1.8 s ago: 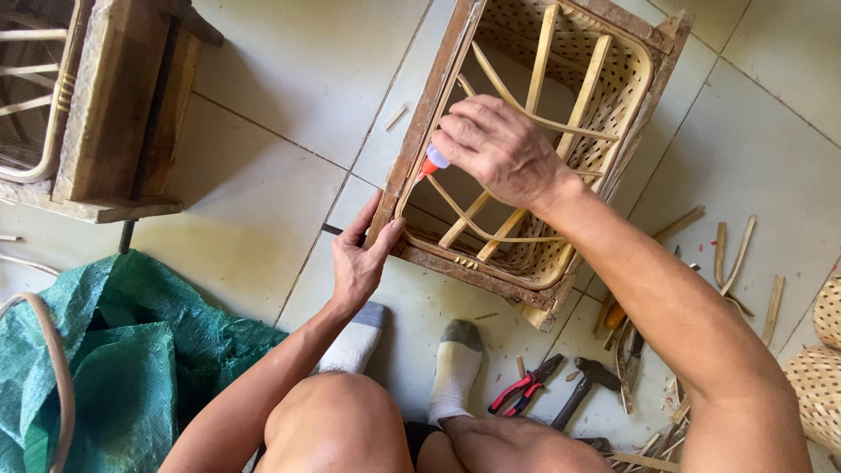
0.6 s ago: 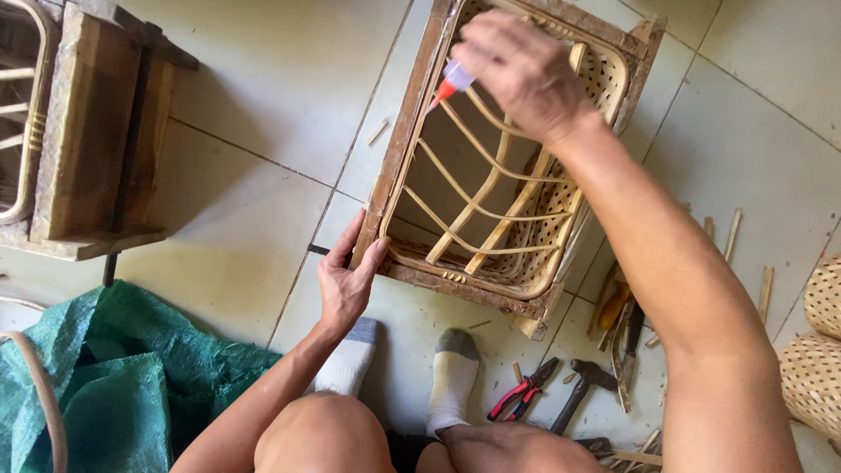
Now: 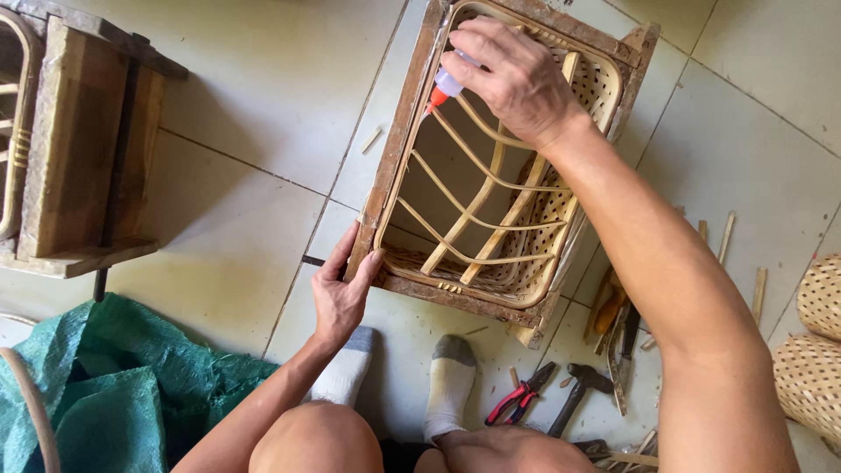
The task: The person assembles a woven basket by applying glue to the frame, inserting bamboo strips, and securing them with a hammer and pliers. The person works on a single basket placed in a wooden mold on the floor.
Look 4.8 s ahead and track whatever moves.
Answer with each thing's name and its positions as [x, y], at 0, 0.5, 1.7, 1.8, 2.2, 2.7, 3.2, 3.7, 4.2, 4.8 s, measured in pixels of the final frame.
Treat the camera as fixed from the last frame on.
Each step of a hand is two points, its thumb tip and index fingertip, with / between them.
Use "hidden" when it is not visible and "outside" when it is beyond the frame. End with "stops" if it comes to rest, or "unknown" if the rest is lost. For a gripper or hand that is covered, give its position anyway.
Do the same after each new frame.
small glue bottle with red nozzle: [448, 83] [463, 40] outside outside [482, 279] [457, 283] [455, 281] [499, 297] [527, 306] [530, 305]
woven basket in wooden mold: [499, 164] [494, 167] [493, 157] [492, 162] [504, 146] [495, 147] [496, 148] [493, 151] [493, 152] [487, 148]
left hand: [377, 255]/[357, 223] [377, 255]/[358, 223] [374, 255]/[357, 222] [371, 256]/[355, 226] [354, 240]/[359, 214] [376, 262]/[355, 217] stops
right hand: [461, 62]/[447, 59] [482, 10]/[471, 17] outside [546, 9]/outside [471, 292]/[483, 260] [457, 297]/[461, 269] [462, 295]/[463, 269] [503, 313]/[509, 286] [527, 322]/[535, 294] [537, 323]/[542, 295]

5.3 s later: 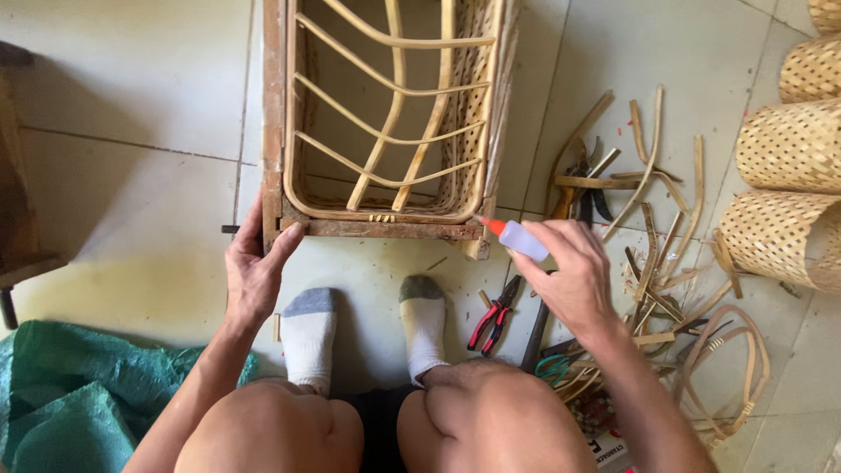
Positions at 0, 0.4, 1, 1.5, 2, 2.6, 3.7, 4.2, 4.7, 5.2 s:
small glue bottle with red nozzle: [519, 239] [493, 245] [491, 243] [499, 168] [500, 195] [511, 120] outside outside outside outside
woven basket in wooden mold: [389, 81] [393, 85] [393, 82] [396, 83] [395, 83] [395, 76] [396, 102] stops
left hand: [298, 230]/[270, 185] [313, 236]/[273, 188] [312, 237]/[268, 186] [308, 233]/[270, 187] [308, 235]/[271, 187] [307, 236]/[270, 189] [287, 214]/[268, 191] stops
right hand: [518, 254]/[529, 226] [493, 246]/[489, 246] [494, 242]/[490, 245] [499, 167]/[494, 179] [500, 190]/[494, 198] [509, 127]/[506, 136] outside outside outside outside

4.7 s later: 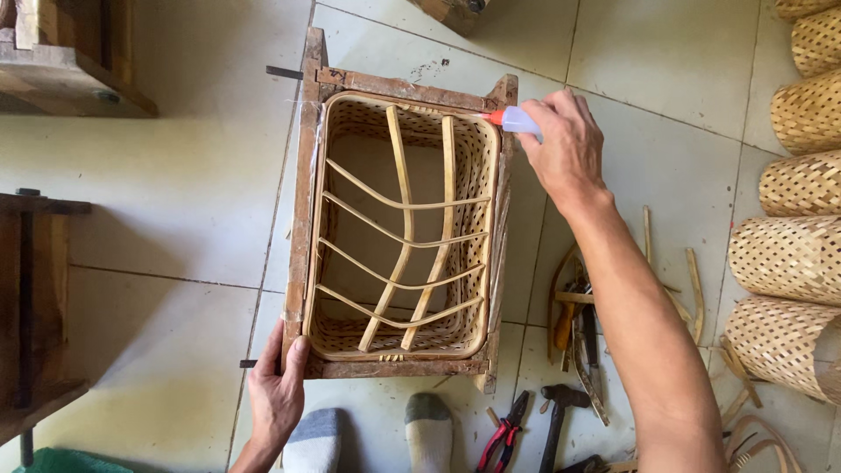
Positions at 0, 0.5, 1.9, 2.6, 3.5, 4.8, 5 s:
small glue bottle with red nozzle: [516, 120] [496, 115] [421, 99] [341, 156] [327, 150] [332, 79] [340, 145]
left hand: [300, 341]/[282, 316] [301, 340]/[285, 315] [298, 339]/[283, 308] [289, 339]/[279, 311] [290, 343]/[279, 315] [286, 342]/[278, 316] [275, 343]/[277, 319]
right hand: [522, 129]/[525, 109] [498, 127]/[501, 101] [427, 111]/[424, 88] [349, 149]/[336, 140] [335, 132]/[323, 132] [335, 63]/[333, 62] [348, 138]/[338, 128]

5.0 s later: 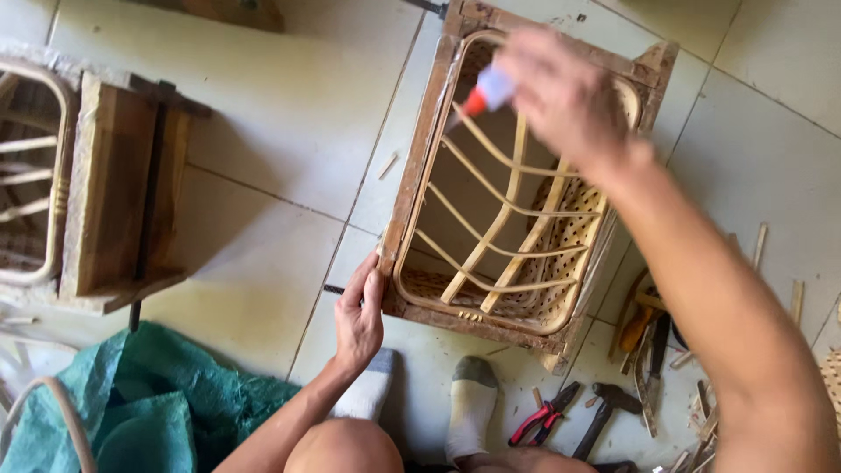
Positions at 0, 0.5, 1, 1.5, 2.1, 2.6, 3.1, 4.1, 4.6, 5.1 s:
small glue bottle with red nozzle: [491, 88] [442, 193] [438, 185] [437, 169] [428, 231] [423, 219] [662, 204] [634, 246] stops
woven basket in wooden mold: [515, 187] [522, 198] [518, 196] [515, 197] [513, 194] [517, 199] [516, 192] [492, 204] [567, 223] [589, 227]
left hand: [375, 274]/[377, 253] [373, 275]/[376, 254] [373, 275]/[375, 253] [373, 276]/[374, 254] [352, 271]/[375, 249] [357, 274]/[376, 250] [381, 268]/[385, 250] [430, 15]/[452, 44] outside/[459, 5] [343, 254]/[366, 204]
right hand: [502, 82]/[497, 69] [456, 180]/[441, 180] [450, 169]/[433, 170] [446, 149]/[439, 149] [441, 224]/[429, 218] [433, 208]/[423, 201] [632, 217]/[656, 204] [661, 171]/[615, 163] [710, 182]/[659, 184] [625, 348]/[638, 371]

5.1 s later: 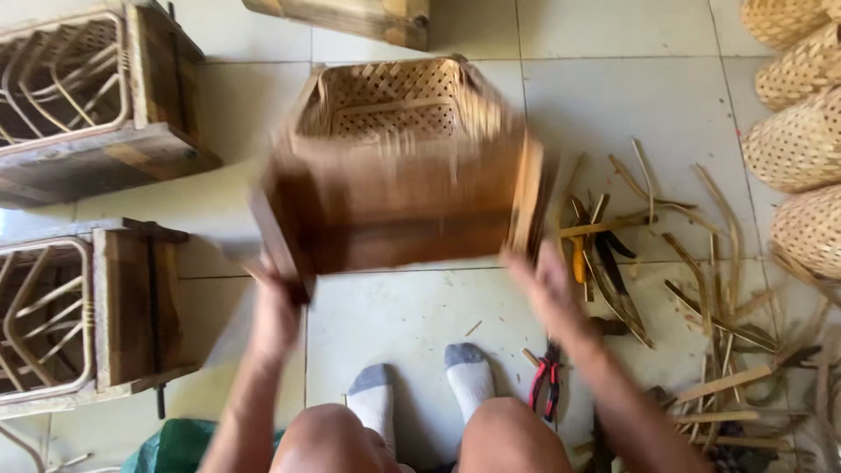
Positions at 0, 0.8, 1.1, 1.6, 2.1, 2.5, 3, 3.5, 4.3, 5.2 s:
woven basket in wooden mold: [405, 177] [417, 226] [417, 226] [431, 221] [421, 224] [390, 226] [385, 219] [380, 217] stops
knife with dark blade and wooden handle: [622, 292] [622, 292] [622, 292] [622, 292] [629, 301] [638, 370] [530, 376] [533, 313] [530, 303] [535, 341]
left hand: [254, 269]/[282, 238] [336, 391]/[345, 384] [400, 302]/[393, 308] [454, 338]/[448, 298] [455, 341]/[442, 311] [451, 339]/[449, 294] [454, 331]/[455, 296] [439, 321]/[455, 289] [451, 327]/[444, 287] [449, 319]/[450, 282]
right hand: [509, 263]/[537, 280] [565, 369]/[566, 357] [587, 360]/[609, 354] [582, 378]/[589, 377] [624, 300]/[633, 294] [618, 367]/[641, 326] [498, 359]/[491, 323] [497, 323]/[485, 307] [500, 315]/[486, 303] [510, 338]/[492, 313]

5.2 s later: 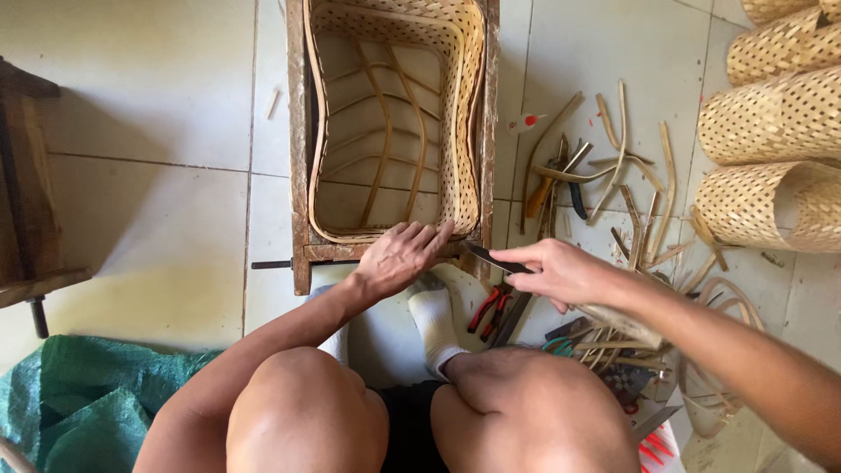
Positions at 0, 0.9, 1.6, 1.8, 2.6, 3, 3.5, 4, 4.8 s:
knife with dark blade and wooden handle: [565, 292] [567, 338] [551, 281] [551, 288] [521, 296] [431, 304] [411, 317] [466, 261] [290, 109]
left hand: [439, 257]/[448, 218] [434, 259]/[448, 228] [433, 257]/[450, 224] [434, 257]/[450, 224] [304, 196]/[282, 161] [302, 205]/[291, 179] [330, 218]/[282, 179] [334, 214]/[277, 172] [323, 210]/[267, 171]
right hand: [515, 284]/[491, 256] [516, 300]/[502, 270] [514, 247]/[514, 263] [510, 247]/[514, 262] [472, 281]/[456, 230] [368, 290]/[358, 251] [368, 299]/[368, 261] [418, 252]/[395, 229] [303, 160]/[308, 151]

